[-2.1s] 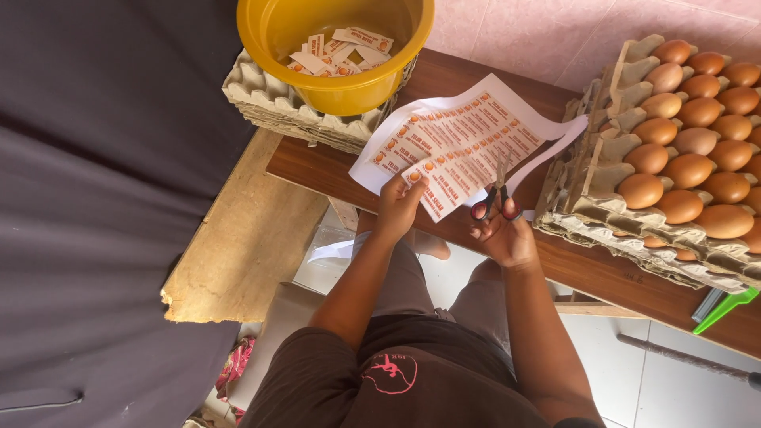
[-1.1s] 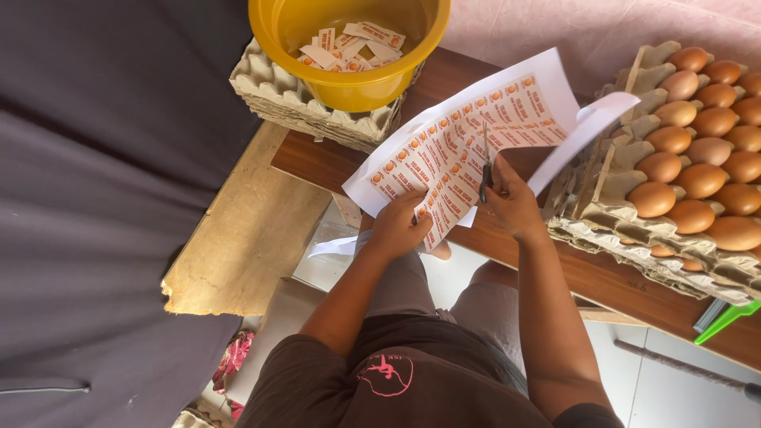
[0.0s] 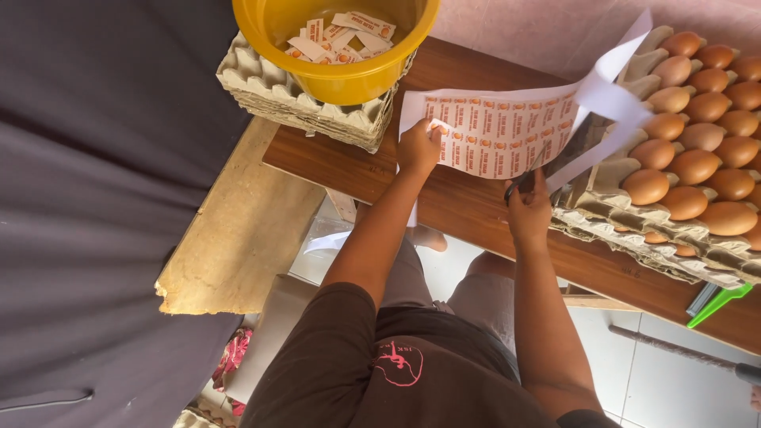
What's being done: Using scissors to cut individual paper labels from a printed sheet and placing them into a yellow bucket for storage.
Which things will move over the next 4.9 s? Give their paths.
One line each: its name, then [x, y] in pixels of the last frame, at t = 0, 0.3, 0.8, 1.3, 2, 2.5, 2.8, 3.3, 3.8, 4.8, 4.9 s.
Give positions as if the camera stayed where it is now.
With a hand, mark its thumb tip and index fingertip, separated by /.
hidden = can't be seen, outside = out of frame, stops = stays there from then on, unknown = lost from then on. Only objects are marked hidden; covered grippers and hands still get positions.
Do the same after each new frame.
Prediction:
black-handled scissors: [527, 176] [485, 195] [463, 188] [465, 180] [463, 168] stops
small stack of cut labels: [439, 133] [429, 133] [446, 127] [451, 129] stops
left hand: [439, 130]/[434, 128] [429, 131]/[430, 137] [443, 119]/[447, 120] [447, 122]/[450, 120] [453, 119]/[448, 112] [448, 124]/[446, 119] [451, 124]/[447, 118] stops
right hand: [513, 182]/[539, 168] [476, 196]/[495, 184] [464, 197]/[460, 191] [467, 190]/[466, 173] [465, 182]/[474, 156] [468, 183]/[475, 154] [471, 180]/[464, 156] [471, 179]/[457, 161] [471, 178]/[456, 164] [470, 178]/[455, 175] [470, 178]/[457, 176]

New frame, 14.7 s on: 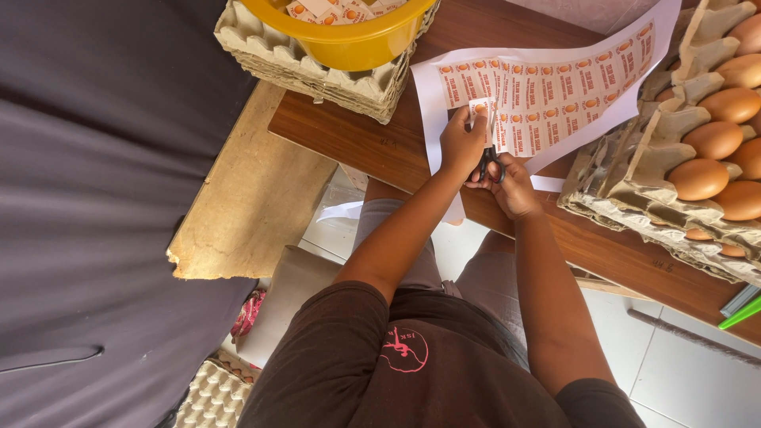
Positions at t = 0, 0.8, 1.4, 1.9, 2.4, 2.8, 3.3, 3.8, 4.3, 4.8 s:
small stack of cut labels: [480, 115] [466, 116] [471, 118] stops
left hand: [483, 113]/[479, 108] [467, 107]/[465, 114] [468, 107]/[471, 115] [466, 114]/[468, 121] [467, 115]/[471, 122] [467, 116]/[470, 121] [467, 118]/[471, 120] [468, 117]/[472, 117] [467, 117]/[470, 103] [467, 117]/[468, 98]
right hand: [490, 163]/[488, 168] [471, 171]/[500, 139] [487, 139]/[488, 117] [481, 147]/[483, 121] [479, 151]/[483, 123] [481, 152]/[484, 124] [481, 154]/[484, 123] [479, 156]/[485, 124] [481, 155]/[489, 121] [478, 157]/[492, 120]

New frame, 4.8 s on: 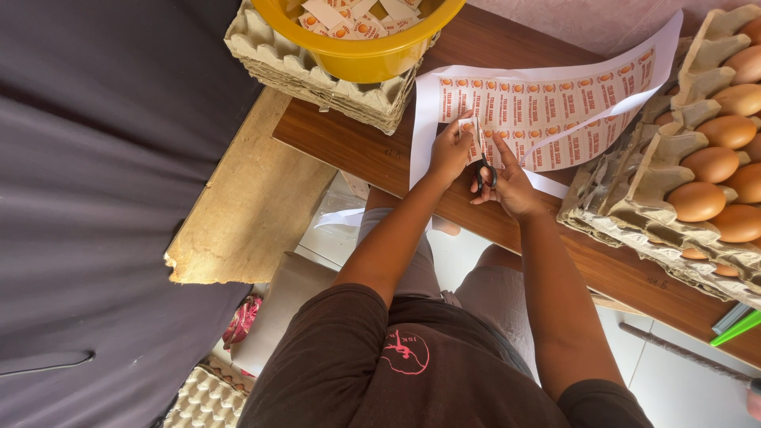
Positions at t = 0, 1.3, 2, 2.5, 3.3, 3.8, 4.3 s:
left hand: [469, 131]/[471, 112] [469, 132]/[467, 110] [470, 134]/[468, 111] [470, 134]/[468, 110] [468, 126]/[470, 129] [472, 127]/[471, 134] [472, 128]/[470, 136]

